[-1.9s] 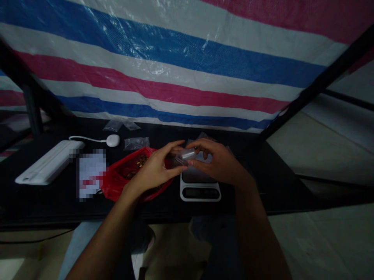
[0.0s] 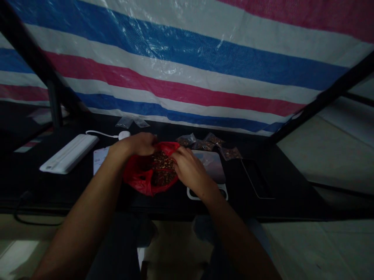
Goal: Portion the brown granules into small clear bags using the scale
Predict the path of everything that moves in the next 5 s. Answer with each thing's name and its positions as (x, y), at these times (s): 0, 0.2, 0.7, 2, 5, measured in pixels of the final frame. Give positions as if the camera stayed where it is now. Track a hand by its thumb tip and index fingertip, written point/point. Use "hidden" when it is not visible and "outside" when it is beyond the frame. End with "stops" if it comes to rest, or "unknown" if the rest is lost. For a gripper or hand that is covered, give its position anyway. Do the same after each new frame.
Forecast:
red plastic bag of granules: (152, 169) (152, 169) (155, 171) (158, 165) (158, 165)
left hand: (155, 149)/(154, 151) (158, 144)/(159, 147) (161, 146)/(164, 142) (172, 176)/(176, 172) (162, 171)/(168, 172)
right hand: (177, 162)/(169, 159) (182, 159)/(175, 159) (164, 169)/(163, 163) (207, 157)/(204, 160) (210, 150)/(204, 153)

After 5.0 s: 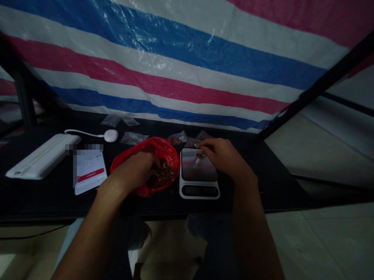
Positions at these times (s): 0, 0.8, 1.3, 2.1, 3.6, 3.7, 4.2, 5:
left hand: (153, 171)/(160, 172) (155, 168)/(162, 173) (156, 174)/(164, 175) (154, 170)/(160, 172) (158, 167)/(166, 170) (158, 166)/(167, 168) (173, 160)/(176, 163) (190, 136)/(189, 131)
right hand: (203, 148)/(196, 151) (173, 181)/(168, 187) (171, 176)/(167, 183) (166, 170)/(162, 176) (206, 150)/(201, 148) (209, 147)/(204, 147) (213, 152)/(207, 150) (210, 160)/(206, 151)

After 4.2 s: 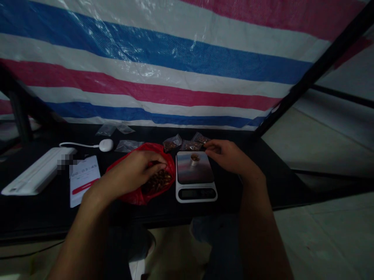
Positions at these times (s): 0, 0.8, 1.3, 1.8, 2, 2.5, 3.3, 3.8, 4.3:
small clear cup: (195, 160) (195, 160) (196, 158) (193, 157) (186, 156) (196, 157) (193, 165) stops
small clear zip bag: (172, 143) (176, 138) (175, 152) (178, 160) (177, 161) (177, 159) (175, 160) stops
left hand: (165, 164)/(169, 167) (183, 139)/(182, 134) (182, 157)/(182, 138) (183, 169)/(181, 146) (183, 169)/(181, 146) (181, 164)/(177, 140) (172, 154)/(176, 151) (165, 148)/(166, 151) (172, 151)/(171, 153)
right hand: (207, 153)/(201, 151) (204, 162)/(200, 153) (196, 163)/(194, 157) (188, 164)/(179, 154) (189, 160)/(176, 151) (199, 162)/(192, 151) (185, 151)/(183, 155) (182, 152)/(181, 156) (177, 155)/(177, 158)

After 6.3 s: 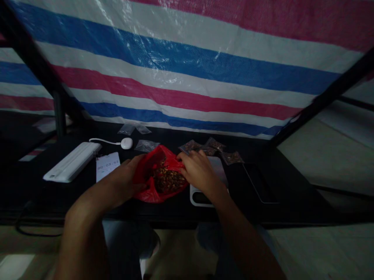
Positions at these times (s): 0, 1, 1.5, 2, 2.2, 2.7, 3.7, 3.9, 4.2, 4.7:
left hand: (152, 178)/(154, 160) (161, 152)/(158, 137) (165, 151)/(163, 156) (166, 158)/(166, 156) (171, 158)/(168, 158) (164, 151)/(166, 149) (161, 177)/(169, 172) (161, 177)/(168, 174) (160, 177)/(168, 174) (162, 181)/(170, 170)
right hand: (181, 167)/(179, 161) (173, 175)/(163, 181) (167, 181)/(168, 169) (171, 176)/(165, 170) (168, 176)/(164, 171) (172, 171)/(167, 176) (211, 161)/(206, 160) (215, 164)/(209, 163) (213, 166)/(207, 163) (210, 165)/(207, 159)

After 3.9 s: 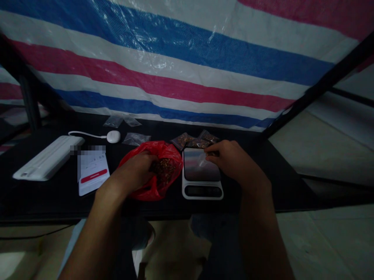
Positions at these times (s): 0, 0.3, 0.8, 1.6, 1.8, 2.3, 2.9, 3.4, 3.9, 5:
left hand: (151, 171)/(159, 169) (151, 172)/(159, 168) (152, 175)/(161, 165) (158, 163)/(165, 165) (167, 163)/(174, 163) (208, 154)/(213, 159) (208, 157)/(215, 158) (212, 150)/(216, 152) (192, 156)/(196, 156) (160, 168)/(165, 168)
right hand: (208, 157)/(201, 156) (206, 159)/(200, 156) (202, 158)/(199, 152) (214, 160)/(211, 162) (206, 158)/(204, 159) (214, 151)/(210, 151) (216, 166)/(214, 166) (216, 157)/(212, 159) (213, 151)/(207, 153) (164, 167)/(161, 167)

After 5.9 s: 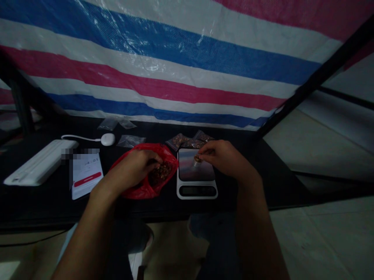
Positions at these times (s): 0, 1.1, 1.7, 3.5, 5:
small clear zip bag: (131, 142) (131, 142) (131, 142) (140, 140) (183, 157)
left hand: (158, 164)/(163, 166) (200, 157)/(207, 160) (198, 159)/(213, 152) (143, 148)/(148, 135) (192, 167)/(190, 139)
right hand: (199, 157)/(197, 159) (206, 157)/(201, 156) (208, 157)/(203, 157) (211, 151)/(206, 151) (194, 163)/(188, 154)

